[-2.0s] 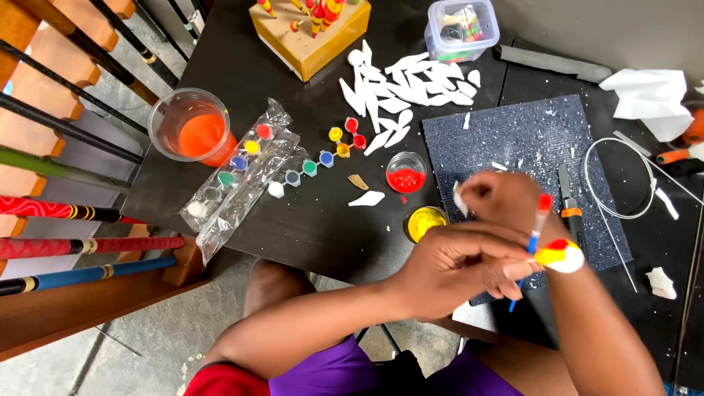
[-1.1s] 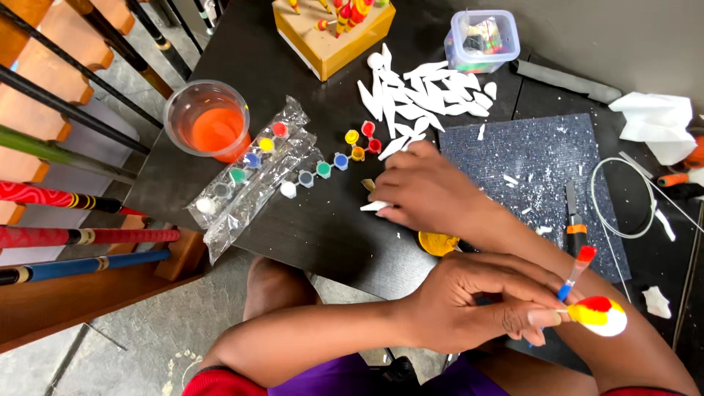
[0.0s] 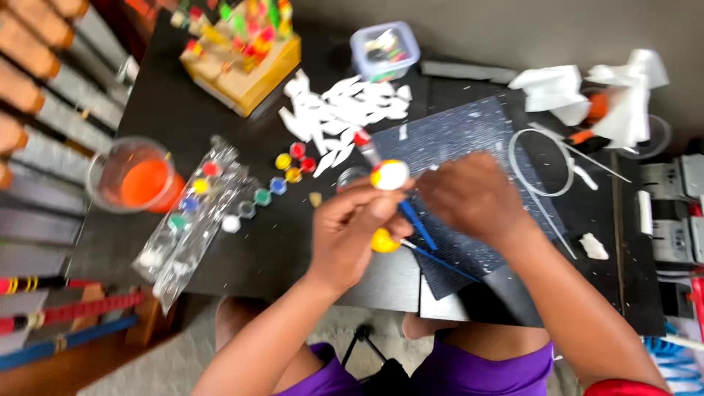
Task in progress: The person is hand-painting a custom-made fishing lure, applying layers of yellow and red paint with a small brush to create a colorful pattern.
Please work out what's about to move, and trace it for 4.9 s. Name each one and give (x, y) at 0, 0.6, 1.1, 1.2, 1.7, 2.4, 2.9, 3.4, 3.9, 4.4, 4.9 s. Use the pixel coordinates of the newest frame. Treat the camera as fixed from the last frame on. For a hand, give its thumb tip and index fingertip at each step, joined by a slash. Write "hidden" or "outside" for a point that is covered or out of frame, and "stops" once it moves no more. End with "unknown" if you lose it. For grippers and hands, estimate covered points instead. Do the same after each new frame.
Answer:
round foam lure painted yellow and red: (389, 176) (464, 159) (476, 126) (478, 127) (463, 121) (469, 139) (459, 154) (452, 152) (453, 151) (451, 153) (447, 152)
blue paintbrush with red tip: (397, 195) (479, 201) (486, 159) (491, 157) (580, 146) (590, 204) (573, 212) (560, 214) (556, 213) (547, 217) (549, 216)
left hand: (390, 202)/(398, 192) (460, 195)/(470, 195) (467, 159)/(473, 152) (467, 157)/(472, 146) (453, 151)/(449, 145) (460, 171)/(449, 174) (450, 177)/(445, 174) (444, 178)/(440, 174) (442, 174)/(439, 171) (443, 176)/(440, 172) (439, 174)/(435, 171)
right hand: (418, 188)/(419, 192) (478, 226)/(485, 226) (486, 176)/(483, 171) (489, 168)/(507, 146) (565, 145)/(583, 129) (576, 211)/(597, 185) (560, 217)/(584, 198) (546, 221)/(569, 202) (540, 220)/(555, 202) (530, 221)/(550, 206) (530, 214)/(540, 196)

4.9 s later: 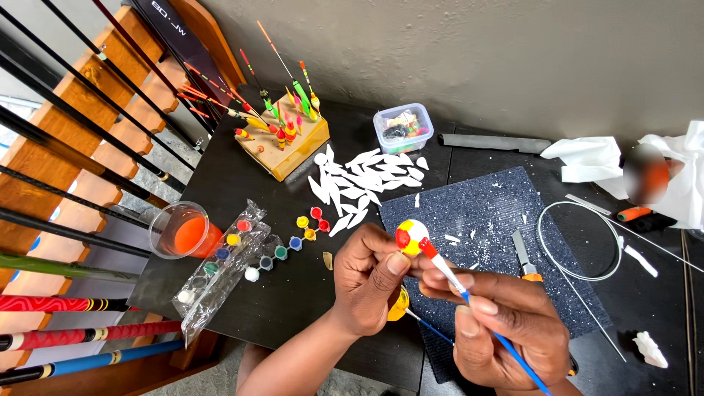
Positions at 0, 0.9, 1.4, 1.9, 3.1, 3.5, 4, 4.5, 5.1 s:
round foam lure painted yellow and red: (411, 238) (405, 234) (402, 234) (401, 233) (402, 232) (402, 231) (403, 229) (403, 214) (405, 218)
right hand: (472, 314)/(474, 298) (468, 319)/(470, 304) (466, 320)/(467, 306) (464, 322)/(462, 304) (459, 316)/(459, 306) (460, 314)/(467, 303) (463, 314)/(468, 300) (469, 309)/(474, 289) (466, 303)/(464, 288)

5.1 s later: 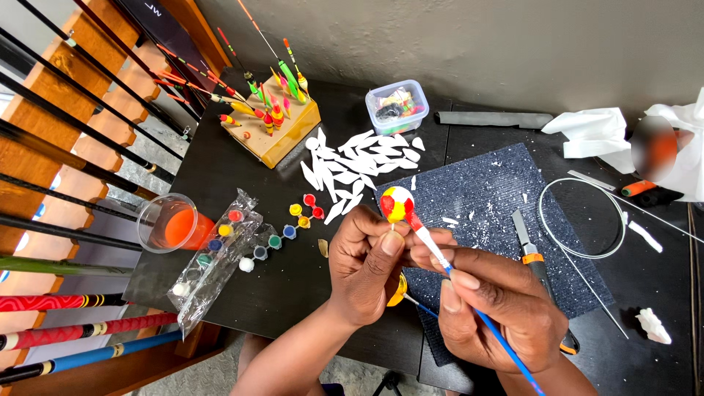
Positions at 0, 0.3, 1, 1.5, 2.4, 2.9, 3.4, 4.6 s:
round foam lure painted yellow and red: (396, 205) (396, 204) (395, 204) (394, 203) (422, 202) (430, 202) stops
blue paintbrush with red tip: (474, 304) (475, 305) (480, 307) (475, 305) (569, 300) (564, 281) (565, 282) (590, 287)
left hand: (397, 241)/(392, 239) (393, 240)/(390, 239) (393, 241)/(397, 237) (393, 241)/(393, 238) (405, 238)/(403, 247) (413, 235)/(405, 245) stops
right hand: (460, 294)/(457, 278) (454, 300)/(457, 279) (460, 295)/(460, 276) (458, 289)/(465, 278) (520, 279)/(510, 262) (523, 262)/(511, 246) (521, 259)/(505, 247) (537, 259)/(545, 250)

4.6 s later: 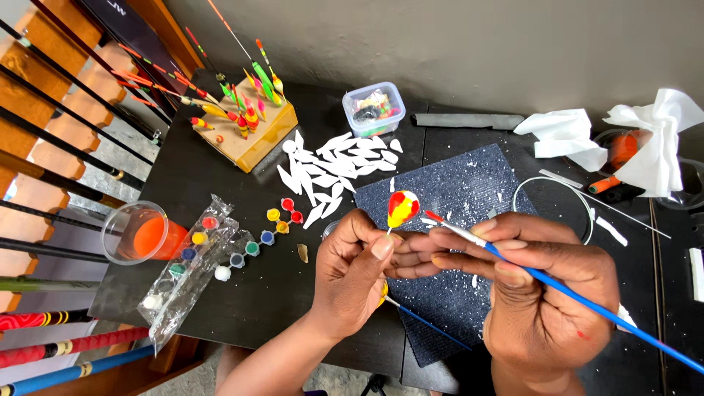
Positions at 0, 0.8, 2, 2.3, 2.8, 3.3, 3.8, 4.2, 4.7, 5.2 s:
round foam lure painted yellow and red: (403, 208) (387, 201) (342, 205) (341, 230) (365, 332) outside outside outside outside (289, 371)
blue paintbrush with red tip: (556, 285) (587, 311) (598, 337) (614, 364) outside outside outside outside outside outside
left hand: (387, 242)/(385, 250) (364, 233)/(382, 242) (331, 234)/(351, 238) (327, 261)/(345, 265) (346, 361)/(363, 370) outside outside outside outside (283, 389)/(297, 393)
right hand: (506, 259)/(513, 250) (578, 310)/(581, 282) (552, 299)/(528, 320) (579, 337)/(566, 311) outside outside outside outside outside outside

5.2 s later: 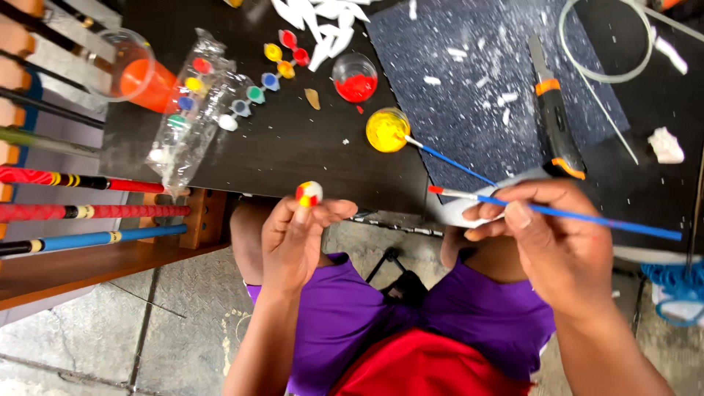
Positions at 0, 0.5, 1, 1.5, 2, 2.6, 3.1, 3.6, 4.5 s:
round foam lure painted yellow and red: (309, 195) (301, 117) (303, 45) (301, 66) (323, 67) (317, 53) (318, 49) (322, 57) (329, 47)
blue paintbrush with red tip: (552, 212) (473, 144) (420, 90) (420, 96) (415, 91) (411, 96) stops
blue paintbrush with yellow tip: (445, 160) (445, 160) (445, 160) (445, 160) (445, 160) (445, 160) (445, 160) (440, 156) (449, 121)
left hand: (305, 210)/(320, 217) (295, 130)/(307, 136) (295, 57)/(312, 68) (302, 73)/(306, 75) (321, 78)/(322, 78) (318, 68)/(321, 68) (319, 64)/(321, 65) (323, 69)/(323, 69) (322, 61)/(325, 60)
right hand: (516, 214)/(507, 202) (464, 149)/(463, 130) (428, 93)/(418, 84) (436, 103)/(424, 98) (431, 99)/(418, 91) (424, 101)/(414, 99) (420, 106)/(429, 106) (441, 158)/(448, 159) (427, 122)/(417, 131)

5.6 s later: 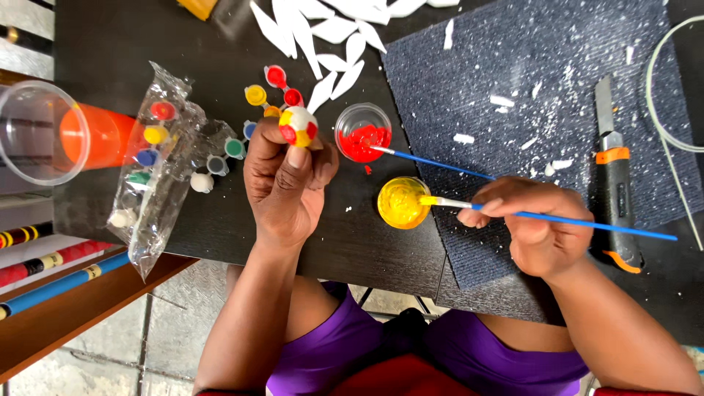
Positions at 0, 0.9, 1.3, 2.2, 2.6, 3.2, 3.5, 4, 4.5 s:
round foam lure painted yellow and red: (297, 126) (523, 102) (578, 131) (598, 181) (541, 157) (538, 153) (541, 152) (541, 150) (579, 165)
blue paintbrush with yellow tip: (544, 218) hidden hidden outside outside hidden outside hidden hidden
left hand: (302, 153)/(298, 143) (504, 186)/(499, 193) (532, 233)/(543, 199) (552, 272)/(593, 234) (509, 234)/(521, 197) (505, 226)/(508, 199) (509, 231)/(517, 198) (510, 227)/(518, 194) (548, 268)/(558, 241)

